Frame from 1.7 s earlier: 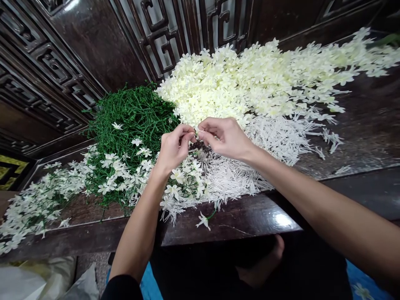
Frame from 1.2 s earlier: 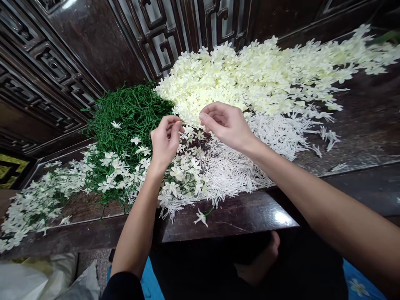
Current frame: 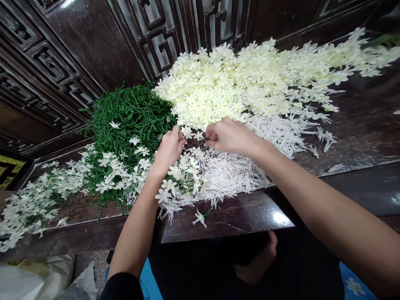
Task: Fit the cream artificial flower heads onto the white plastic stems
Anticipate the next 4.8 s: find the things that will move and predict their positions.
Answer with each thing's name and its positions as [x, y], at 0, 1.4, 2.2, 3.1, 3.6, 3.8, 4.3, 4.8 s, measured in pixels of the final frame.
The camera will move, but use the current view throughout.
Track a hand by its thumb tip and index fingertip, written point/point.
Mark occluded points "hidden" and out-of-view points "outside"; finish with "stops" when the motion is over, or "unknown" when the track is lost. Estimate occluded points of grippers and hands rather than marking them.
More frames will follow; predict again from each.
cream flower head: [186, 132] [169, 111] [173, 112] [175, 113] hidden hidden hidden hidden
cream flower head: [199, 136] [192, 130] [191, 131] [190, 130] [191, 132] [191, 131] [191, 133] [192, 129]
green plastic stem: hidden [171, 127] [172, 129] [173, 127] [177, 125] [183, 124] [188, 126] [188, 124]
left hand: [182, 142]/[179, 140] [190, 131]/[170, 132] [193, 129]/[172, 134] [191, 131]/[173, 134] [195, 131]/[179, 132] [195, 132]/[189, 128] stops
right hand: [210, 145]/[207, 145] [190, 133]/[193, 130] [193, 135]/[191, 133] [191, 133]/[193, 131] [193, 135]/[191, 133] [192, 136]/[191, 131] [188, 137]/[191, 134] [188, 145]/[188, 126]

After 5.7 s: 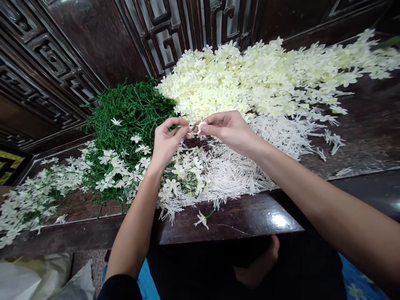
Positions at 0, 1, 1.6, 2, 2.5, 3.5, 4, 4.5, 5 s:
cream flower head: [201, 127] [203, 126] [202, 132] [201, 132] [199, 132] [196, 128] [190, 153] hidden hidden
green plastic stem: [191, 127] [194, 128] [196, 132] [197, 134] [195, 134] [193, 130] [185, 158] hidden hidden
left hand: [190, 127]/[187, 126] [191, 131]/[194, 131] [192, 133]/[195, 135] [193, 132]/[196, 137] [192, 133]/[195, 138] [190, 130]/[193, 133] [157, 113]/[166, 128] [167, 137]/[172, 136] [166, 129]/[170, 127]
right hand: [194, 131]/[198, 129] [195, 129]/[202, 128] [199, 131]/[202, 134] [199, 136]/[199, 138] [200, 134]/[198, 139] [196, 136]/[197, 136] [190, 159]/[188, 160] [192, 130]/[192, 142] [202, 118]/[201, 130]

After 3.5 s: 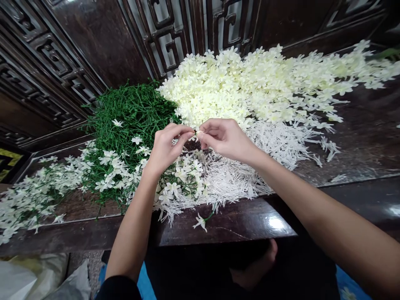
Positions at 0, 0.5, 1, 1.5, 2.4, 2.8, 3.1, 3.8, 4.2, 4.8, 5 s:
cream flower head: [197, 132] [191, 157] hidden hidden hidden hidden hidden hidden hidden hidden hidden
green plastic stem: [194, 133] [186, 161] hidden hidden hidden hidden hidden hidden hidden hidden hidden
cream flower head: hidden hidden hidden hidden hidden [195, 140] [194, 138] [196, 137] [196, 134] [190, 132] [189, 133]
green plastic stem: hidden hidden hidden hidden [173, 124] [175, 125] [178, 128] [184, 137] [187, 139] hidden hidden
left hand: [191, 133]/[194, 136] [159, 116]/[168, 131] [168, 138]/[173, 137] [167, 131]/[172, 128] [176, 124]/[156, 102] [174, 125]/[164, 109] [181, 130]/[169, 115] [197, 141]/[195, 136] [200, 142]/[199, 141] [188, 132]/[188, 133] [188, 132]/[187, 133]
right hand: [197, 140]/[198, 140] [191, 162]/[189, 163] [194, 134]/[193, 145] [203, 122]/[202, 134] [199, 154]/[191, 155] [194, 144]/[190, 139] [193, 142]/[195, 138] [193, 143]/[195, 138] [195, 141]/[196, 135] [204, 158]/[192, 154] [205, 156]/[195, 156]

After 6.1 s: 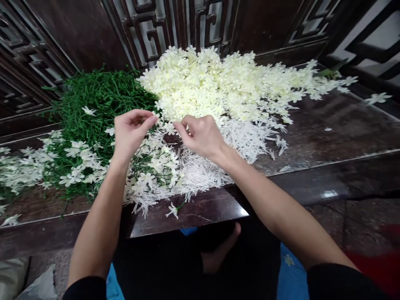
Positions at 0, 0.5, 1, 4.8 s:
cream flower head: [157, 118] [148, 102] [114, 135] hidden
left hand: [157, 119]/[154, 117] [152, 107]/[148, 101] [117, 140]/[112, 130] unknown
right hand: [172, 125]/[177, 136] [167, 123]/[171, 137] [167, 126]/[169, 134] [256, 226]/[258, 230]

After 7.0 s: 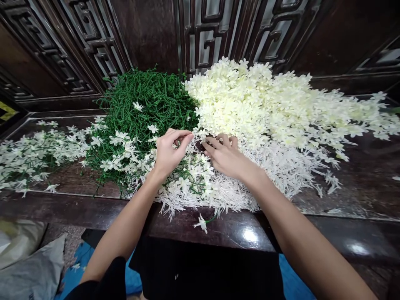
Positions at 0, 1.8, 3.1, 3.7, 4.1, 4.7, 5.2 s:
cream flower head: [194, 135] [199, 140] [202, 146] [202, 145] [202, 144] [204, 145] [211, 140]
left hand: [191, 136]/[195, 137] [198, 140]/[199, 142] [202, 145]/[200, 144] [203, 147]/[200, 143] [204, 147]/[200, 143] [203, 146]/[200, 143] [195, 139]/[192, 139]

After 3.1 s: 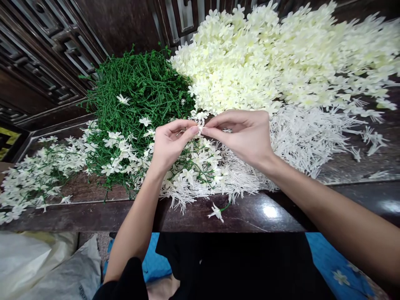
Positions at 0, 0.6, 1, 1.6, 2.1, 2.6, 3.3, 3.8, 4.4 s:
cream flower head: [201, 129] [200, 128] [200, 128] [203, 128] [210, 120] [206, 124] [204, 129] [202, 130] [176, 104]
green plastic stem: hidden hidden hidden hidden [196, 122] [198, 126] [200, 132] [199, 134] [178, 116]
left hand: [200, 129]/[199, 128] [202, 130]/[198, 126] [203, 131]/[198, 127] [202, 130]/[198, 126] [191, 123]/[188, 123] [199, 129]/[198, 126] [198, 132]/[201, 134] [196, 134]/[202, 136] [177, 116]/[171, 113]
right hand: [200, 131]/[203, 132] [202, 132]/[202, 134] [202, 135]/[200, 125] [199, 135]/[204, 133] [208, 124]/[210, 121] [202, 128]/[210, 119] [208, 132]/[229, 130] [207, 134]/[232, 135] [220, 114]/[222, 119]

